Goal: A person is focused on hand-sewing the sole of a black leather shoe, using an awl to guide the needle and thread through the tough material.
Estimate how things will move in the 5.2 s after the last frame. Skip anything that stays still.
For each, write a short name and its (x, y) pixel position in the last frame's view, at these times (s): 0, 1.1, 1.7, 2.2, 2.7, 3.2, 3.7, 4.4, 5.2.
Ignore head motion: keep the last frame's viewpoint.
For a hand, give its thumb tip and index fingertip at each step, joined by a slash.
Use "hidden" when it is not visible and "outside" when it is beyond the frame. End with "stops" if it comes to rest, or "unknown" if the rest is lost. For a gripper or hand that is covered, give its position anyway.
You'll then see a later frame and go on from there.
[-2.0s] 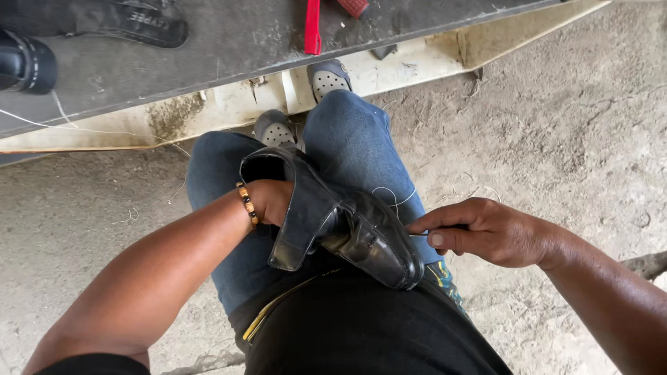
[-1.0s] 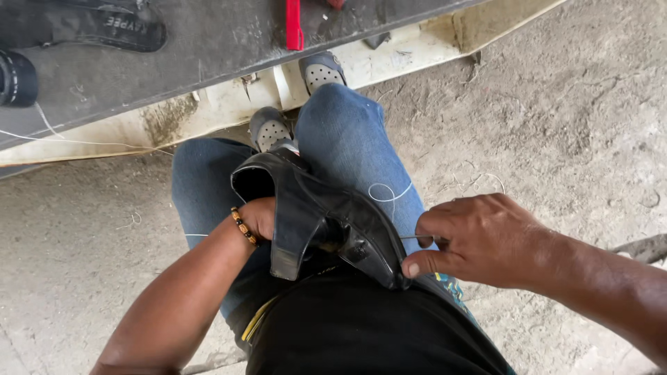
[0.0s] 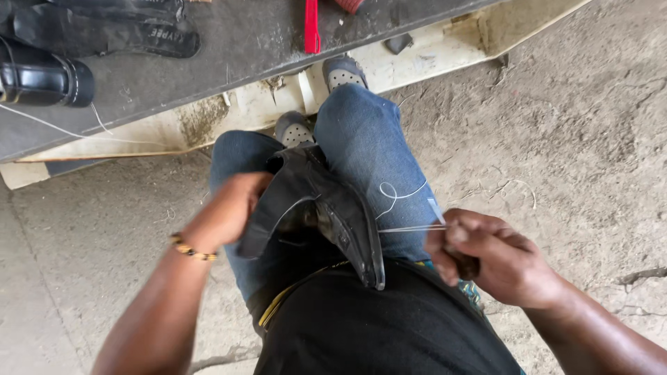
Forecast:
black leather strap shoe: (325, 211) (322, 213) (322, 211) (318, 204) (323, 220) (295, 233) (296, 233) (294, 232) (307, 215)
wooden-handled stitching awl: (455, 248) hidden (386, 229) (388, 229) (414, 235) (439, 241) (381, 276) (378, 273) (410, 259)
white sewing thread: (406, 228) (394, 220) (400, 208) (393, 203) (389, 219) (379, 221) stops
left hand: (278, 199)/(288, 206) (186, 179)/(186, 203) (258, 210)/(273, 207) (240, 188)/(202, 209) (315, 258)/(304, 197) (335, 333)/(337, 237) (328, 319)/(326, 237) (330, 312)/(327, 239) (374, 299)/(370, 234)
right hand: (453, 238)/(436, 260) (644, 242)/(659, 230) (363, 291)/(404, 264) (357, 276)/(402, 260) (585, 172)/(602, 120) (439, 255)/(423, 237) (393, 298)/(368, 270) (398, 296)/(371, 270) (434, 274)/(398, 260)

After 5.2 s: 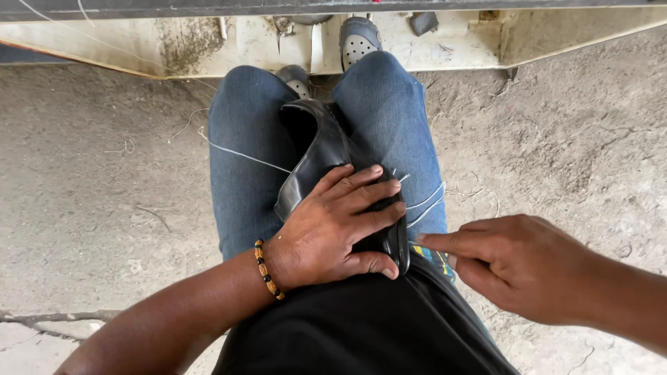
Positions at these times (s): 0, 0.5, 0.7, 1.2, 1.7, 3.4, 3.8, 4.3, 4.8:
black leather strap shoe: (339, 182) (337, 174) (336, 175) (343, 176) (369, 188) (360, 199) (357, 192) (365, 191) (353, 189)
wooden-handled stitching awl: (432, 248) (435, 247) (432, 247) (456, 235) (486, 221) (454, 234) (462, 236) (488, 247) (459, 236)
white sewing thread: (423, 204) (423, 204) (423, 204) (423, 204) (280, 176) (440, 203) (437, 203) (455, 211) (417, 213)
left hand: (399, 282)/(404, 215) (397, 275)/(402, 211) (398, 274)/(402, 211) (417, 274)/(417, 199) (256, 185)/(260, 185) (352, 221)/(374, 219) (336, 223)/(361, 212) (348, 195)/(364, 168) (253, 144)/(225, 160)
right hand: (457, 267)/(419, 246) (445, 259)/(408, 248) (441, 258)/(408, 248) (446, 249)/(425, 238) (479, 233)/(457, 222) (477, 252)/(456, 227) (453, 260)/(471, 247) (499, 272)/(480, 263) (455, 250)/(440, 237)

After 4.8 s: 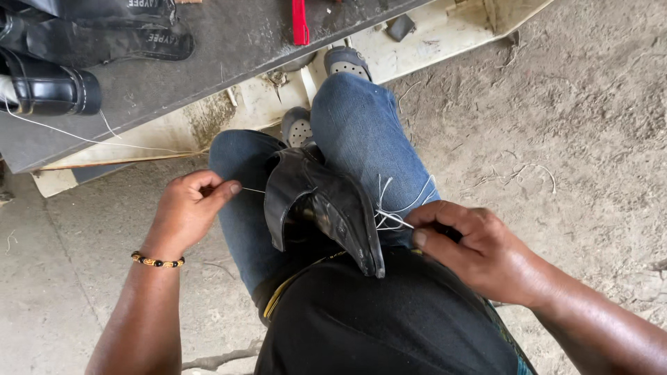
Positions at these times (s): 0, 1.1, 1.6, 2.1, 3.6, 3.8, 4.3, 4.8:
black leather strap shoe: (325, 208) (325, 208) (325, 205) (325, 201) (250, 249) (244, 250) (242, 243) (240, 236)
wooden-handled stitching awl: (422, 228) hidden (390, 218) (394, 230) (341, 216) (375, 236) (497, 172) (515, 166)
white sewing thread: (390, 215) (393, 218) (389, 178) (387, 177) (301, 218) (306, 244) (362, 192) (355, 177)
left hand: (238, 192)/(217, 211) (200, 190)/(207, 194) (261, 215)/(272, 210) (242, 198)/(213, 220) (204, 365)/(193, 281) (187, 363)/(181, 280) (177, 352)/(176, 268) (163, 341)/(164, 257)

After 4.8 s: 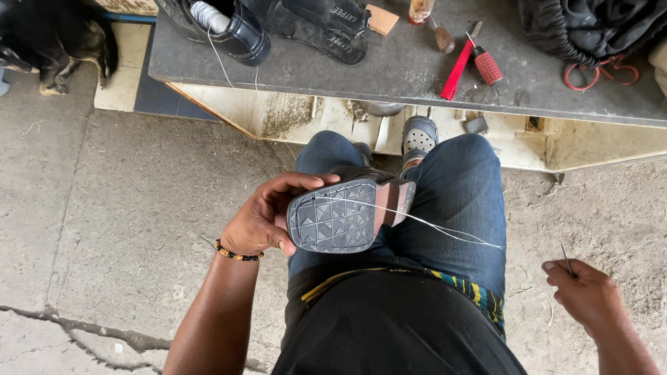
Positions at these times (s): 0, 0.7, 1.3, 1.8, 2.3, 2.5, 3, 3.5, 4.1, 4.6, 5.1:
black leather strap shoe: (346, 211) (333, 203) (334, 214) (332, 218) (372, 221) (377, 224) (401, 225) (398, 225) (405, 225) stops
wooden-handled stitching awl: (570, 269) (517, 243) (509, 240) (529, 248) (527, 237) (507, 249) (496, 289) (473, 287) (485, 284) (493, 296) (493, 300)
white sewing thread: (417, 219) (407, 216) (400, 221) (399, 223) (435, 226) (432, 226) (482, 240) stops
left hand: (290, 258)/(318, 191) (268, 234)/(294, 175) (257, 236)/(292, 182) (256, 242)/(290, 187) (336, 267)/(364, 192) (354, 274)/(376, 198) (434, 305)/(455, 249) (427, 293)/(444, 243) (444, 295)/(461, 247) (456, 301)/(472, 256) (462, 294)/(470, 254)
right hand: (549, 270)/(545, 276) (511, 258)/(503, 247) (494, 251)/(496, 245) (507, 262)/(513, 265) (528, 256)/(508, 251) (506, 269)/(489, 248) (500, 312)/(479, 279) (484, 309)/(460, 277) (507, 308)/(480, 277) (521, 319)/(482, 285) (510, 310)/(471, 302)

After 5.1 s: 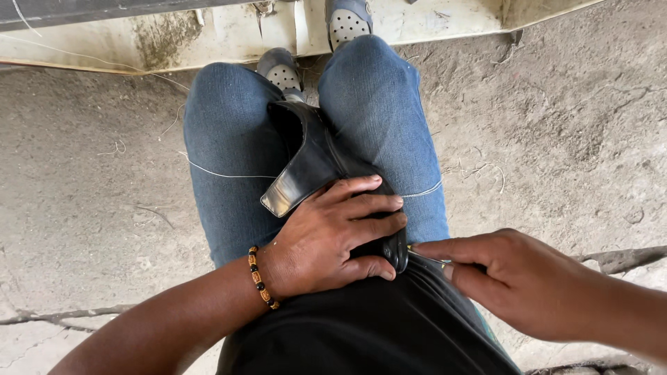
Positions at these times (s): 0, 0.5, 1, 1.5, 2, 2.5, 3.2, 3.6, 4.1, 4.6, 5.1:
black leather strap shoe: (333, 179) (330, 180) (331, 180) (374, 193) (366, 188) (369, 200) (358, 204) (343, 207) (341, 205) (355, 206) (365, 196)
wooden-handled stitching awl: (436, 261) (429, 261) (422, 260) (501, 238) (497, 225) (490, 236) (478, 241) (478, 244) (478, 247) (478, 250) (464, 242)
white sewing thread: (421, 193) (421, 193) (421, 193) (272, 187) (248, 238) (238, 202) (440, 193) (426, 197) (424, 195) (437, 196) (455, 195)
left hand: (396, 282)/(404, 226) (394, 277)/(401, 224) (392, 277)/(402, 224) (335, 198)/(327, 160) (190, 281)/(203, 279) (334, 209)/(360, 198) (346, 232)/(374, 217) (347, 166)/(363, 202) (332, 140)/(357, 189) (319, 125)/(360, 209) (388, 249)/(425, 224)
right hand: (454, 274)/(413, 263) (441, 273)/(406, 258) (433, 273)/(401, 256) (488, 254)/(465, 234) (491, 241)/(468, 225) (494, 254)/(464, 236) (502, 263)/(467, 238) (480, 264)/(455, 241) (475, 265)/(453, 243) (482, 266)/(462, 244) (460, 260)/(447, 248)

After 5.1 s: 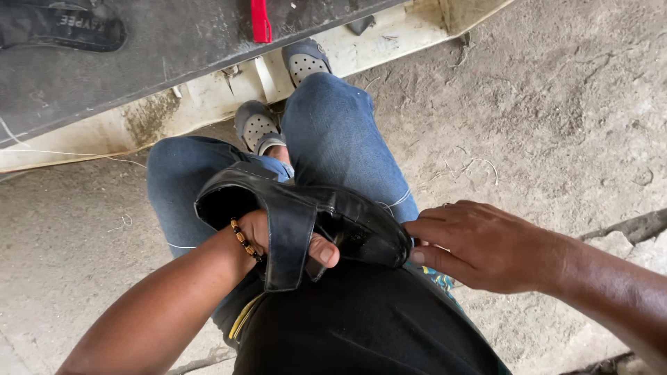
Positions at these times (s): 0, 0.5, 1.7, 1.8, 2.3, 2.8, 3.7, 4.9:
wooden-handled stitching awl: (419, 243) (426, 241) (420, 245) (420, 245) (438, 250) (419, 256) (447, 225) (444, 231)
white sewing thread: (398, 201) (399, 202) (398, 202) (395, 203) (396, 203) (393, 205) (193, 237) (201, 265)
left hand: (335, 265)/(376, 234) (326, 259)/(363, 231) (324, 259)/(357, 234) (331, 269)/(375, 236) (330, 267)/(362, 244) (336, 271)/(371, 244) (125, 275)/(132, 262) (286, 238)/(294, 243)
right hand: (416, 261)/(408, 252) (416, 262)/(450, 255) (417, 264)/(412, 248) (417, 263)/(410, 248) (438, 273)/(417, 250) (434, 263)/(408, 255) (438, 241)/(415, 230) (435, 252)/(414, 235)

